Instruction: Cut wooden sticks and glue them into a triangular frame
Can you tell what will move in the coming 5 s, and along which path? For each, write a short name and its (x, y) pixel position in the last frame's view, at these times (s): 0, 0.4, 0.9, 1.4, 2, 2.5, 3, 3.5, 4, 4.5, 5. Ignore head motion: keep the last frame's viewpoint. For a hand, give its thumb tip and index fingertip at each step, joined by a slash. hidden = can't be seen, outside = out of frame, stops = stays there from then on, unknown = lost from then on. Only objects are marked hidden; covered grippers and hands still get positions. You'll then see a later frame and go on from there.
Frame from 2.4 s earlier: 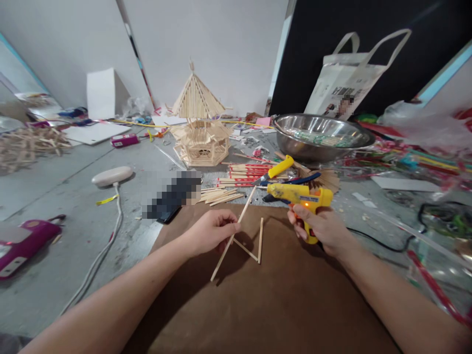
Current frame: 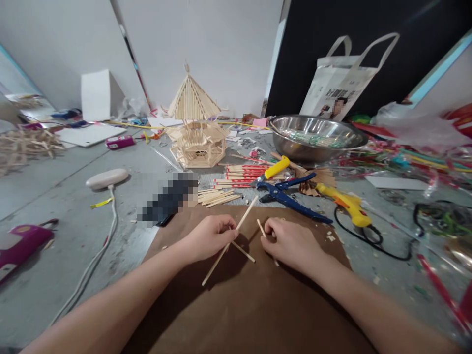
long wooden stick: (230, 241) (230, 246) (229, 247) (229, 248) (229, 248) (229, 248) (229, 248) (229, 248) (229, 248) (225, 242) (225, 233)
short wooden stick: (268, 242) (278, 221) (277, 220) (276, 221) stops
left hand: (237, 232)/(235, 238) (238, 238)/(238, 241) (234, 240)/(238, 243) (234, 241)/(238, 243) (232, 242)/(237, 245) (232, 243)/(237, 246) (232, 243)/(237, 245) (232, 243)/(237, 246) (233, 244)/(237, 245) (229, 236)/(231, 238) (228, 230)/(224, 230)
right hand: (263, 236)/(269, 237) (276, 220)/(277, 223) stops

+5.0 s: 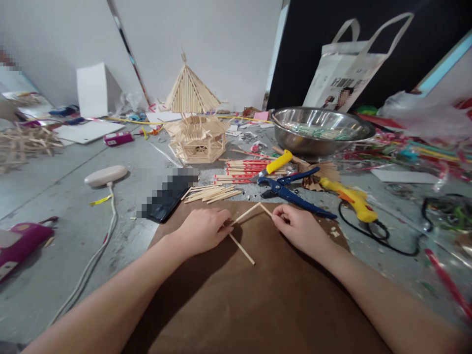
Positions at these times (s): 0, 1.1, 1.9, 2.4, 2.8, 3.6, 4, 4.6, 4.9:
long wooden stick: (226, 229) (228, 216) (229, 214) stops
short wooden stick: (276, 219) (278, 219) (276, 222) (276, 222) (277, 224) (277, 226) (274, 226) (269, 226) (268, 225)
left hand: (229, 227)/(225, 226) (224, 216)/(220, 218) (225, 215)/(228, 214) (243, 227)/(248, 212) stops
right hand: (275, 217)/(276, 220) (277, 214)/(278, 218) (275, 220)/(275, 219) (274, 220)/(282, 225) (278, 222)/(284, 229) (277, 223)/(282, 231) (275, 220)/(278, 230) (276, 246)/(269, 216) (271, 243)/(268, 214)

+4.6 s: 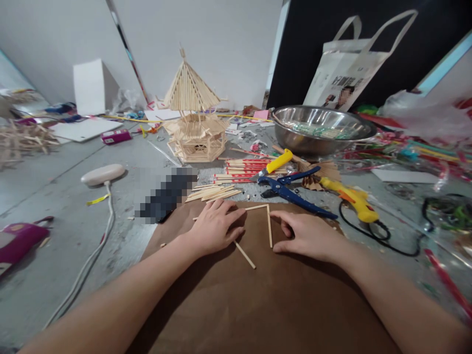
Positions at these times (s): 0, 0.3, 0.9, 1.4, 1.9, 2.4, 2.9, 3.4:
yellow hot glue gun: (354, 199) (354, 199) (354, 199) (354, 199) (354, 199) (350, 194) (367, 166) (279, 210)
left hand: (242, 229)/(247, 213) (243, 230)/(247, 213) (243, 229)/(247, 212) (224, 216)/(222, 212) (220, 214)/(218, 216) stops
right hand: (276, 246)/(269, 216) (271, 244)/(268, 214) (271, 243)/(268, 215) (272, 226)/(271, 215) (325, 190)/(331, 189) (347, 198)/(358, 207) (361, 175)/(365, 183) (275, 226)/(271, 223)

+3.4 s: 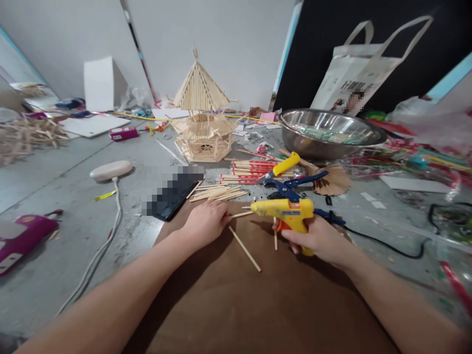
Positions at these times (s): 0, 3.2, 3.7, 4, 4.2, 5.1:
yellow hot glue gun: (289, 213) (280, 217) stops
right hand: (283, 230)/(278, 226) (275, 229)/(270, 224) (273, 228)/(268, 224) (275, 227)/(272, 228) (275, 229)/(271, 227) (276, 230)/(276, 232)

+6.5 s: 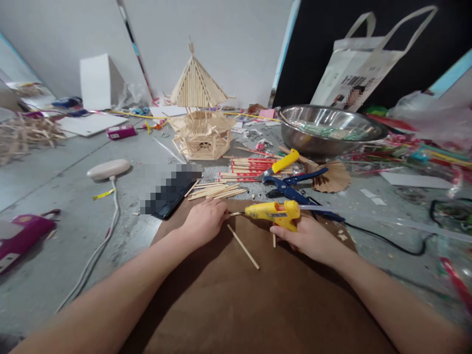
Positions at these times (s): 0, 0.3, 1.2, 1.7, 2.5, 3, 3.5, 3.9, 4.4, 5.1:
yellow hot glue gun: (278, 213) (278, 213) (278, 212) (278, 212) (288, 208) (280, 209) (278, 209) (278, 210) (296, 201) (300, 199)
left hand: (226, 215)/(223, 217) (226, 214)/(224, 216) (225, 215)/(224, 217) (227, 214)/(224, 217) (230, 216)/(224, 217) (230, 216)/(224, 217) (229, 216)/(224, 217) (230, 216)/(225, 217) (234, 224)/(230, 220) (247, 247)/(245, 249)

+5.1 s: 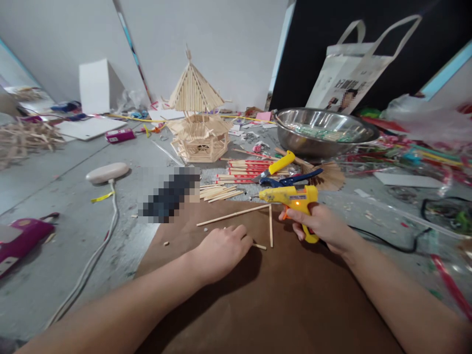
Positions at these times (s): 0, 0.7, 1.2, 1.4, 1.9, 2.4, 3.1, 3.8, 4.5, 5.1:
short wooden stick: (245, 243) (250, 241) (254, 244) (260, 265) (247, 242) (252, 256) (261, 266) (261, 276) (255, 243) (255, 235)
tiny wood offcut: hidden (244, 221) (244, 221) (244, 221) (251, 228) (259, 235) (273, 243) (282, 254) (281, 239) (281, 239)
left hand: (244, 248)/(243, 249) (250, 251)/(250, 251) (255, 256)/(255, 254) (261, 270)/(256, 271) (246, 243)/(246, 241) (254, 256)/(252, 255) (263, 265)/(258, 263) (267, 276)/(263, 273) (260, 255)/(261, 250) (256, 244)/(261, 234)

